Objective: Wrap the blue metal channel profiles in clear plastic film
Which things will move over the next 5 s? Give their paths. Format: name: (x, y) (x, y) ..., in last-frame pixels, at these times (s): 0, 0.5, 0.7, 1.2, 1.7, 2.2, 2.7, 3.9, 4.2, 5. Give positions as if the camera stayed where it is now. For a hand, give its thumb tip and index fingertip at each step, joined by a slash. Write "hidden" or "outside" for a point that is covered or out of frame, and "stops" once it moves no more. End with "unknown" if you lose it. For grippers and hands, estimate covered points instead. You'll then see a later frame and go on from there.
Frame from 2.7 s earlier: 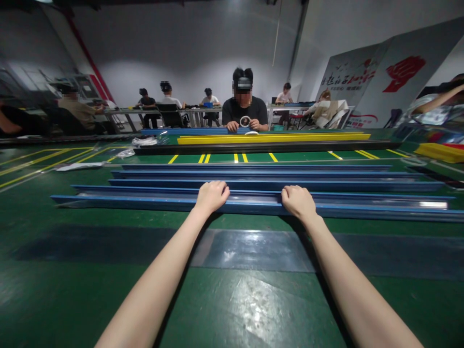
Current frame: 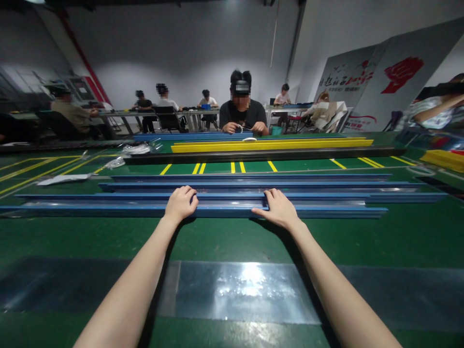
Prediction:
blue metal channel: (254, 180) (254, 180) (254, 180) (254, 180) (254, 180) (254, 180) (254, 182) (256, 206) (256, 222) (250, 230)
left hand: (195, 196)/(197, 195) (195, 194)/(196, 195) (195, 193)/(196, 196) (195, 196)/(197, 198) (209, 186)/(207, 190) (234, 184)/(233, 173) (236, 187)/(231, 174) (237, 219)/(226, 194) (229, 239)/(219, 213) (220, 243)/(213, 218)
right hand: (253, 209)/(263, 194) (251, 207)/(262, 193) (250, 207)/(262, 193) (253, 210)/(264, 195) (262, 193)/(264, 196) (256, 183)/(256, 174) (253, 187)/(254, 174) (272, 217)/(267, 188) (264, 238)/(260, 206) (251, 246)/(251, 214)

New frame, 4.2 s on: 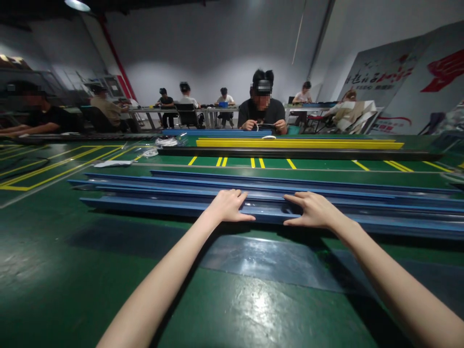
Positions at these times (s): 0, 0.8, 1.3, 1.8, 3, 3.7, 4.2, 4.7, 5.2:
blue metal channel: (276, 211) (270, 219) (266, 219) (253, 216) (217, 213) (203, 210) (196, 209) (196, 208) (200, 208)
left hand: (255, 219)/(245, 198) (246, 222)/(238, 202) (289, 213)/(277, 208) (276, 206)/(270, 209) (266, 203)/(262, 205) (240, 202)/(240, 202) (271, 204)/(268, 205) (277, 203)/(272, 205) (277, 203)/(272, 205)
right hand: (285, 222)/(282, 196) (273, 228)/(272, 203) (306, 230)/(306, 205) (303, 230)/(307, 205) (267, 219)/(274, 202) (307, 225)/(311, 205) (291, 224)/(299, 204) (280, 223)/(290, 203) (280, 222)/(290, 203)

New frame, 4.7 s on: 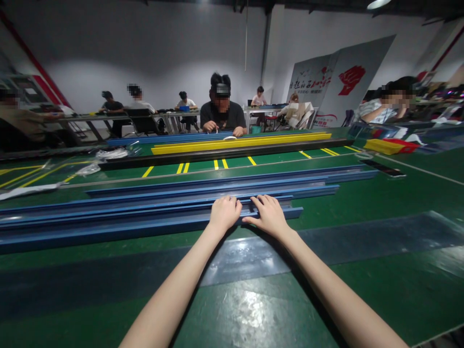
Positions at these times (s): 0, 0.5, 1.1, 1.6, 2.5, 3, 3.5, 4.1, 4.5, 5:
clear plastic film strip: (229, 261) (229, 261) (229, 261) (229, 261) (228, 259) (230, 252) (232, 231) (233, 217) (233, 212) (232, 211)
left hand: (238, 201)/(235, 204) (238, 201)/(235, 204) (238, 203)/(235, 205) (238, 203)/(235, 205) (238, 203)/(235, 205) (239, 203)/(235, 205) (238, 199)/(237, 202) (230, 213)/(229, 213) (225, 202)/(230, 203) (232, 199)/(233, 193)
right hand: (242, 220)/(250, 199) (242, 219)/(251, 198) (250, 219)/(252, 199) (259, 217)/(258, 211) (263, 248)/(263, 237) (263, 237)/(264, 233) (269, 216)/(269, 220) (289, 197)/(285, 198) (272, 208)/(264, 199) (262, 214)/(259, 201)

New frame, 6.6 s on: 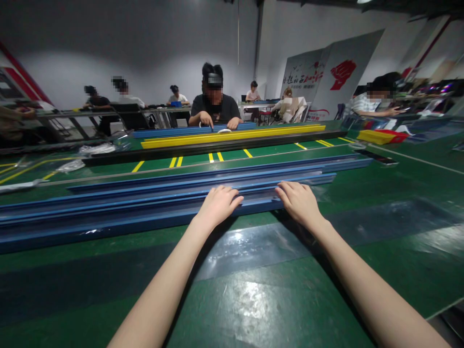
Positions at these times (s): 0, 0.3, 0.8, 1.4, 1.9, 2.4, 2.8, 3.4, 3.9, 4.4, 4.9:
clear plastic film strip: (219, 204) (216, 205) (214, 206) (208, 207) (206, 207) (201, 207) (196, 208) (192, 209) (188, 210) (185, 210) (181, 211)
left hand: (242, 198)/(238, 197) (234, 194)/(228, 197) (246, 204)/(245, 196) (229, 192)/(225, 194) (248, 204)/(247, 197) (239, 196)/(233, 198) (228, 191)/(225, 193) (245, 202)/(243, 196) (237, 195)/(231, 192) (245, 202)/(243, 197) (238, 195)/(233, 195)
right hand: (276, 190)/(277, 189) (276, 190)/(279, 194) (259, 205)/(257, 196) (276, 191)/(279, 194) (259, 205)/(259, 193) (272, 192)/(273, 190) (271, 193)/(274, 195) (265, 199)/(265, 192) (266, 197)/(267, 194) (264, 199)/(263, 192) (268, 196)/(269, 193)

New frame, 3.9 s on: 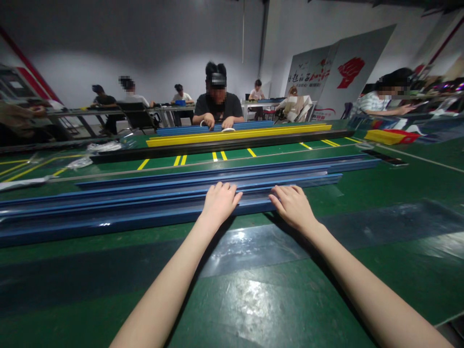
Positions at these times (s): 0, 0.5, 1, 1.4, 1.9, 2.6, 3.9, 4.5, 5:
clear plastic film strip: (192, 208) (189, 208) (185, 208) (184, 210) (181, 211) (186, 210) (183, 208) stops
left hand: (240, 193)/(235, 191) (249, 201)/(246, 196) (242, 194)/(237, 194) (251, 203)/(248, 197) (254, 207)/(247, 198) (262, 209)/(263, 201) (274, 207)/(270, 197) (269, 205)/(265, 198) (269, 205)/(265, 200)
right hand: (270, 197)/(271, 194) (268, 199)/(267, 192) (272, 195)/(273, 192) (266, 200)/(265, 193) (301, 184)/(301, 188) (299, 189)/(303, 198) (296, 185)/(298, 195) (296, 187)/(297, 193) (297, 187)/(298, 190)

